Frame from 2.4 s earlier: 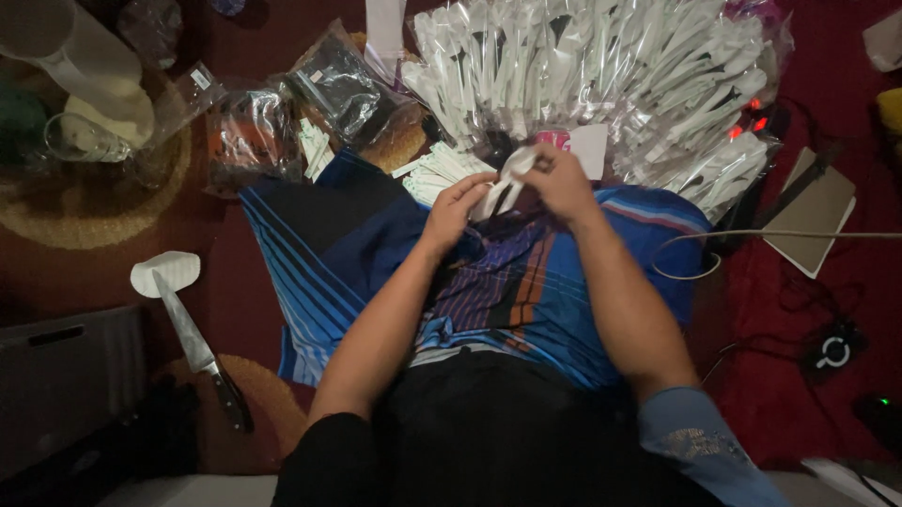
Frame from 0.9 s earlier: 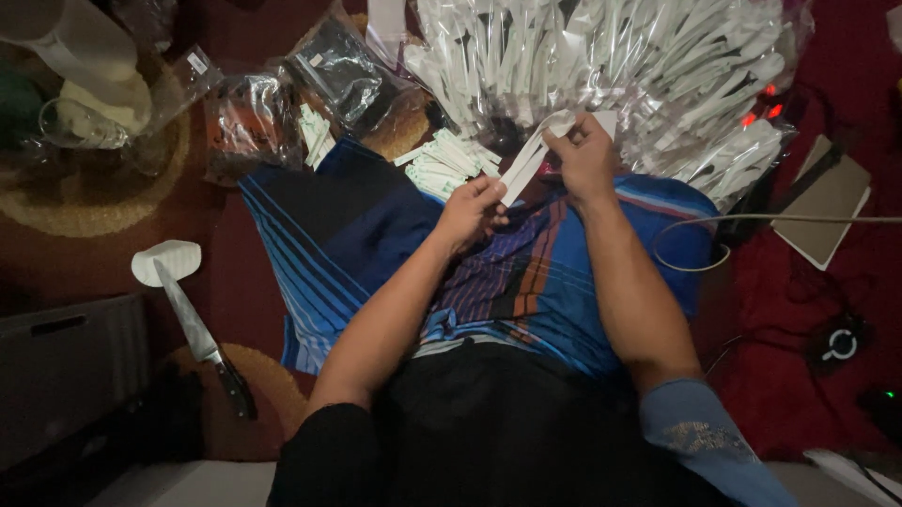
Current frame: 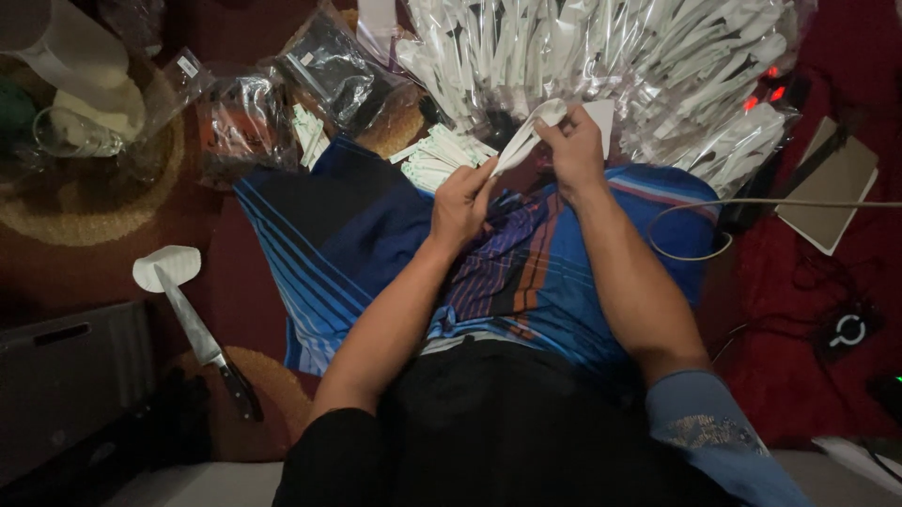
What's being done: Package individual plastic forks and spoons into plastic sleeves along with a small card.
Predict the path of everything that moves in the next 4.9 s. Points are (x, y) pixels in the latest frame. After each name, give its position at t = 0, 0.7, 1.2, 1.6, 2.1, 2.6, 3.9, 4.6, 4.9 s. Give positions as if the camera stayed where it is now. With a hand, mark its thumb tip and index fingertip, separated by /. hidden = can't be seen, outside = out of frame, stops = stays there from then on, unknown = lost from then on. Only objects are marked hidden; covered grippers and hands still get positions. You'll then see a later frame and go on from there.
black cutlery set folded in white napkin: (524, 141) (512, 144) (343, 84) (321, 88) (333, 86) (352, 86) (497, 103) (492, 170) (495, 168)
clear plastic sleeve: hidden hidden hidden (374, 2) (410, 72) (451, 73) (508, 139) (554, 124) (553, 123)
left hand: (495, 180)/(497, 159) (493, 174)/(495, 161) (344, 133)/(346, 116) (330, 131)/(339, 122) (344, 129)/(345, 118) (351, 128)/(355, 117) (475, 135)/(483, 125) (468, 196)/(474, 201) (472, 195)/(480, 195)
right hand: (538, 120)/(547, 114) (517, 132)/(530, 121) (452, 114)/(454, 97) (372, 47)/(367, 31) (369, 37)/(376, 30) (426, 18)/(436, 23) (508, 153)/(510, 144) (554, 123)/(567, 123) (544, 127)/(560, 123)

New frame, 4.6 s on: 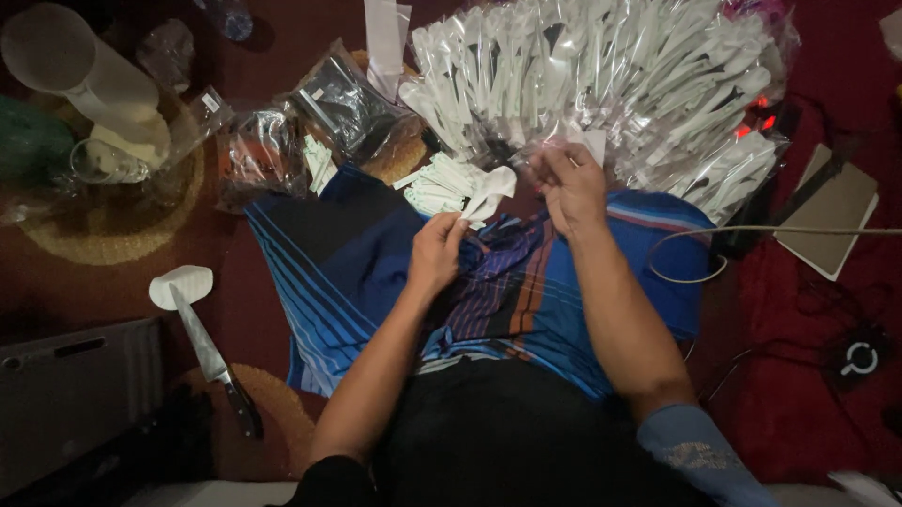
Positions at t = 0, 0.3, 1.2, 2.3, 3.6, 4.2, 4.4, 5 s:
black cutlery set folded in white napkin: (488, 196) (490, 194) (488, 193) (494, 174) (396, 160) stops
clear plastic sleeve: (547, 152) (546, 152) (531, 154) (501, 160) (392, 155) stops
left hand: (465, 221)/(471, 225) (468, 219)/(476, 219) (468, 220)/(473, 218) (475, 217)/(477, 201) (414, 177)/(409, 181) stops
right hand: (547, 151)/(559, 151) (537, 155)/(552, 151) (515, 171)/(522, 156) (476, 188)/(483, 178) (470, 225)/(474, 219) (471, 220)/(473, 215) stops

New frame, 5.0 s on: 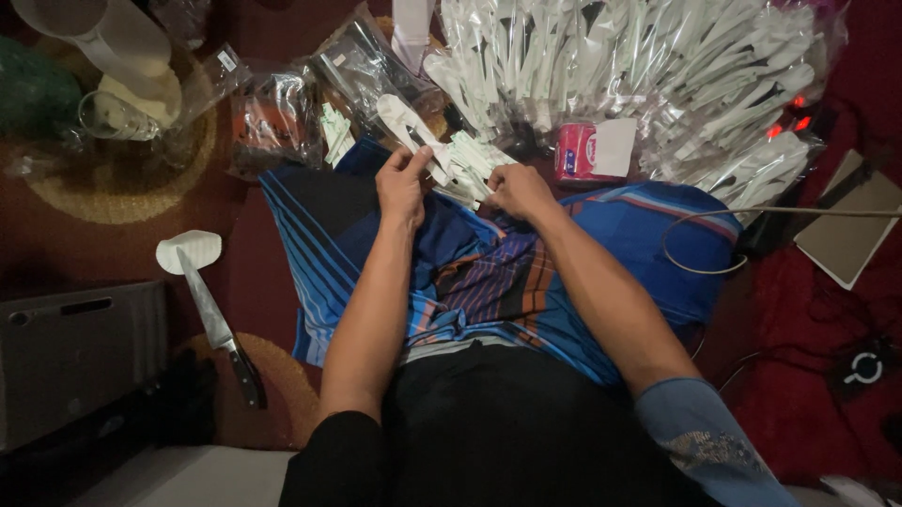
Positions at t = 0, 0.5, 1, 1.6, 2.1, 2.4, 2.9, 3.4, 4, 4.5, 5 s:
black cutlery set folded in white napkin: (411, 134) (408, 132) (401, 134) (430, 145) (444, 147) (445, 150) (440, 151) (450, 155) (450, 148) (441, 144) (438, 138)
clear plastic sleeve: (407, 128) (404, 127) (396, 130) (426, 141) (441, 144) (442, 147) (437, 149) (449, 154) (450, 148) (441, 144) (438, 138)
small white paper packet: hidden (483, 193) (476, 193) (466, 188) (466, 181) (469, 176) (473, 174) hidden hidden hidden hidden
left hand: (431, 148)/(424, 150) (429, 147)/(423, 150) (424, 146)/(418, 151) (448, 161)/(440, 167) (463, 164)/(455, 171) (460, 170)/(451, 178) (458, 167)/(447, 178) (462, 170)/(453, 174) (455, 164)/(446, 158) (456, 166)/(446, 165) (467, 174)/(455, 174)
right hand: (487, 201)/(489, 191) (480, 207)/(488, 192) (471, 194)/(479, 188) (465, 195)/(475, 201) (467, 186)/(476, 192) (467, 186)/(474, 191) (476, 185)/(478, 174) (476, 192)/(481, 201) (472, 187)/(477, 195) (477, 188)/(483, 175) (477, 178)/(484, 177)

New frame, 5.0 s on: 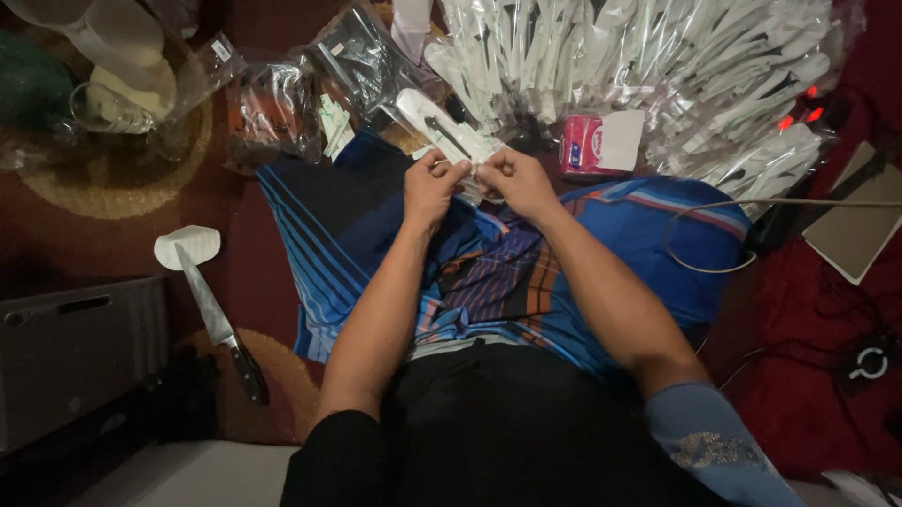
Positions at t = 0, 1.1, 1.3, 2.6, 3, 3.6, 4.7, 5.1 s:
black cutlery set folded in white napkin: (437, 130) (445, 131) (442, 134) (438, 3) (491, 53) (497, 64) hidden hidden
clear plastic sleeve: (437, 130) (445, 131) (442, 134) (438, 3) (491, 53) (497, 64) hidden hidden
black plastic fork: hidden hidden hidden hidden hidden hidden (483, 149) (478, 169)
black plastic spoon: hidden hidden hidden hidden hidden (525, 126) (486, 128) (495, 158)
left hand: (466, 166)/(454, 166) (461, 157)/(450, 152) (473, 171)/(456, 155) (446, 48)/(429, 9) (494, 88)/(476, 65) (498, 95)/(471, 100) (523, 45)/(483, 51) (464, 84)/(460, 85)
right hand: (477, 171)/(484, 169) (476, 185)/(478, 169) (475, 187)/(480, 168) (475, 227)/(471, 206) (478, 214)/(483, 199) (513, 146)/(538, 112) (493, 173)/(496, 148) (508, 179)/(504, 154)

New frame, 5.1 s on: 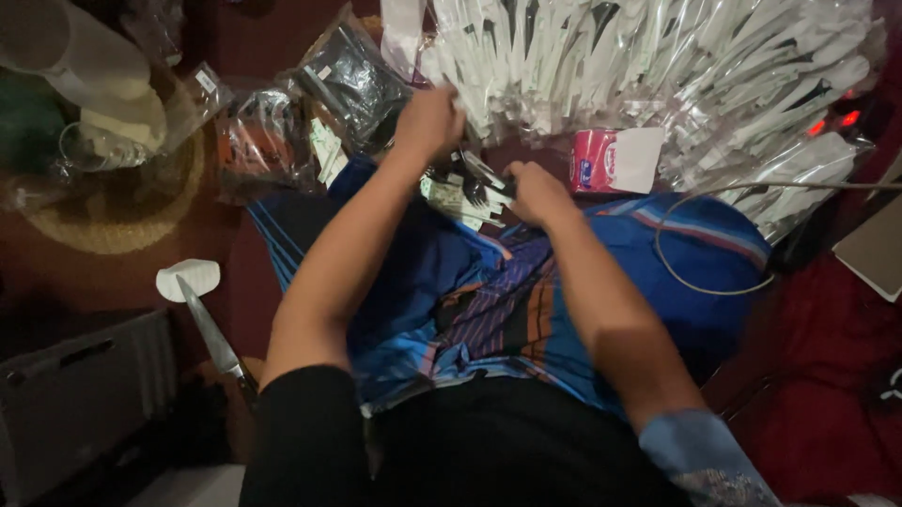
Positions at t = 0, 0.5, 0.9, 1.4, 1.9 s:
black plastic fork: (478, 193) (459, 209) (460, 214) (466, 209) (462, 206)
black plastic spoon: (495, 182) (508, 194) (526, 202) (553, 186) (551, 172)
left hand: (459, 110)/(455, 109) (459, 190)/(464, 188) (452, 189)/(458, 183) (445, 218)/(447, 199) (448, 210)/(444, 206)
right hand: (509, 204)/(505, 176) (529, 204)/(522, 189) (540, 206)/(541, 192) (562, 206)/(565, 191) (554, 183)/(553, 182)

